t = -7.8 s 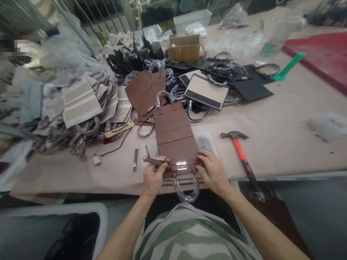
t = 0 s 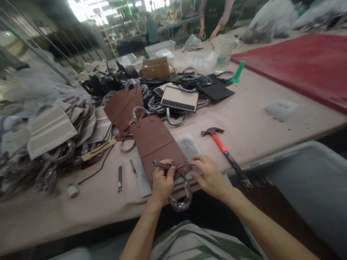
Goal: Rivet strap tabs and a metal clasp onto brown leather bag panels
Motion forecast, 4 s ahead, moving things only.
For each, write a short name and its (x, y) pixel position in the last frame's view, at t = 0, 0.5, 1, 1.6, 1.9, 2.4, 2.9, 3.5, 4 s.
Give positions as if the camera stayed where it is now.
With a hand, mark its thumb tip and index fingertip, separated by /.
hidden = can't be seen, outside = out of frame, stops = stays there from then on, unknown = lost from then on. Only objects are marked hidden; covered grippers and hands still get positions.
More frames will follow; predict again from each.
left hand: (172, 166)/(172, 165) (169, 165)/(170, 164) (174, 163)/(174, 161) (174, 162)/(173, 161) (176, 161)/(175, 160) (178, 163)/(177, 161) stops
right hand: (195, 172)/(191, 166) (185, 171)/(182, 162) (185, 169)/(182, 164) (185, 169)/(182, 163) (186, 168)/(183, 164) (186, 169)/(183, 164) (186, 169)/(184, 164) (190, 167)/(188, 171) (190, 167)/(185, 171)

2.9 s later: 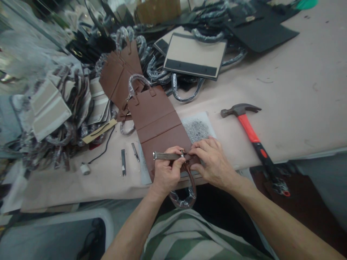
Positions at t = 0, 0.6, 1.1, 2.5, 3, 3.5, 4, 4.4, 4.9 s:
claw hammer with red and black handle: (253, 138) (253, 138) (253, 138) (258, 141) (274, 140) outside hidden (263, 186) (251, 137)
silver two-prong punch: (168, 156) (169, 155) (172, 156) (184, 151) (183, 150) (187, 149) (188, 150) stops
left hand: (182, 157)/(183, 155) (182, 157)/(182, 154) (184, 157)/(184, 155) (190, 156)/(190, 155) (189, 157)/(189, 155) (190, 157)/(192, 156) stops
right hand: (195, 162)/(192, 156) (199, 163)/(196, 168) (200, 162)/(193, 167) (251, 148)/(254, 144) (269, 152)/(268, 165) unknown

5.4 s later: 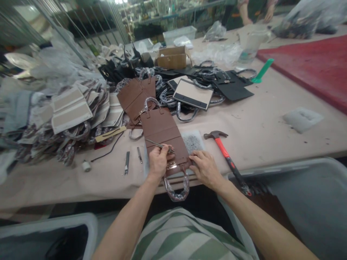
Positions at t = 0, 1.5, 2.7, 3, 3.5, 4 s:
silver two-prong punch: (159, 145) (119, 158) stops
left hand: (168, 146)/(168, 148) (156, 177)/(161, 178) (156, 175)/(161, 170) (157, 176)/(162, 170) (154, 177)/(161, 171) (154, 178)/(160, 169)
right hand: (191, 165)/(188, 159) (187, 161)/(181, 165) (187, 170)/(178, 164) (189, 168)/(180, 158) stops

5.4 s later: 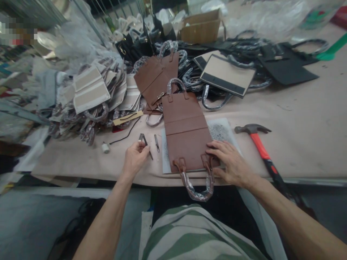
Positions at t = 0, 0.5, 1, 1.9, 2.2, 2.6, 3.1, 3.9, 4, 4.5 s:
dark flat steel punch: (147, 145) (159, 154) (159, 151) (179, 156) (180, 158) (185, 159) (184, 155) stops
left hand: (150, 146)/(147, 147) (164, 158)/(161, 153) (165, 154)/(162, 150) (185, 159)/(184, 156) (185, 161)/(185, 157) (188, 160)/(189, 158) stops

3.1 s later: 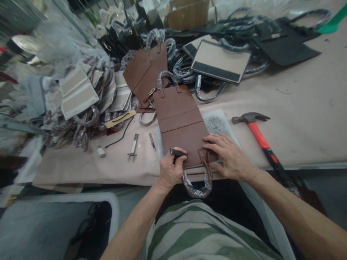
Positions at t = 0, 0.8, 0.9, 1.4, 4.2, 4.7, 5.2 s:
claw hammer with red and black handle: (264, 144) (264, 144) (264, 144) (264, 144) hidden (264, 136) (273, 146)

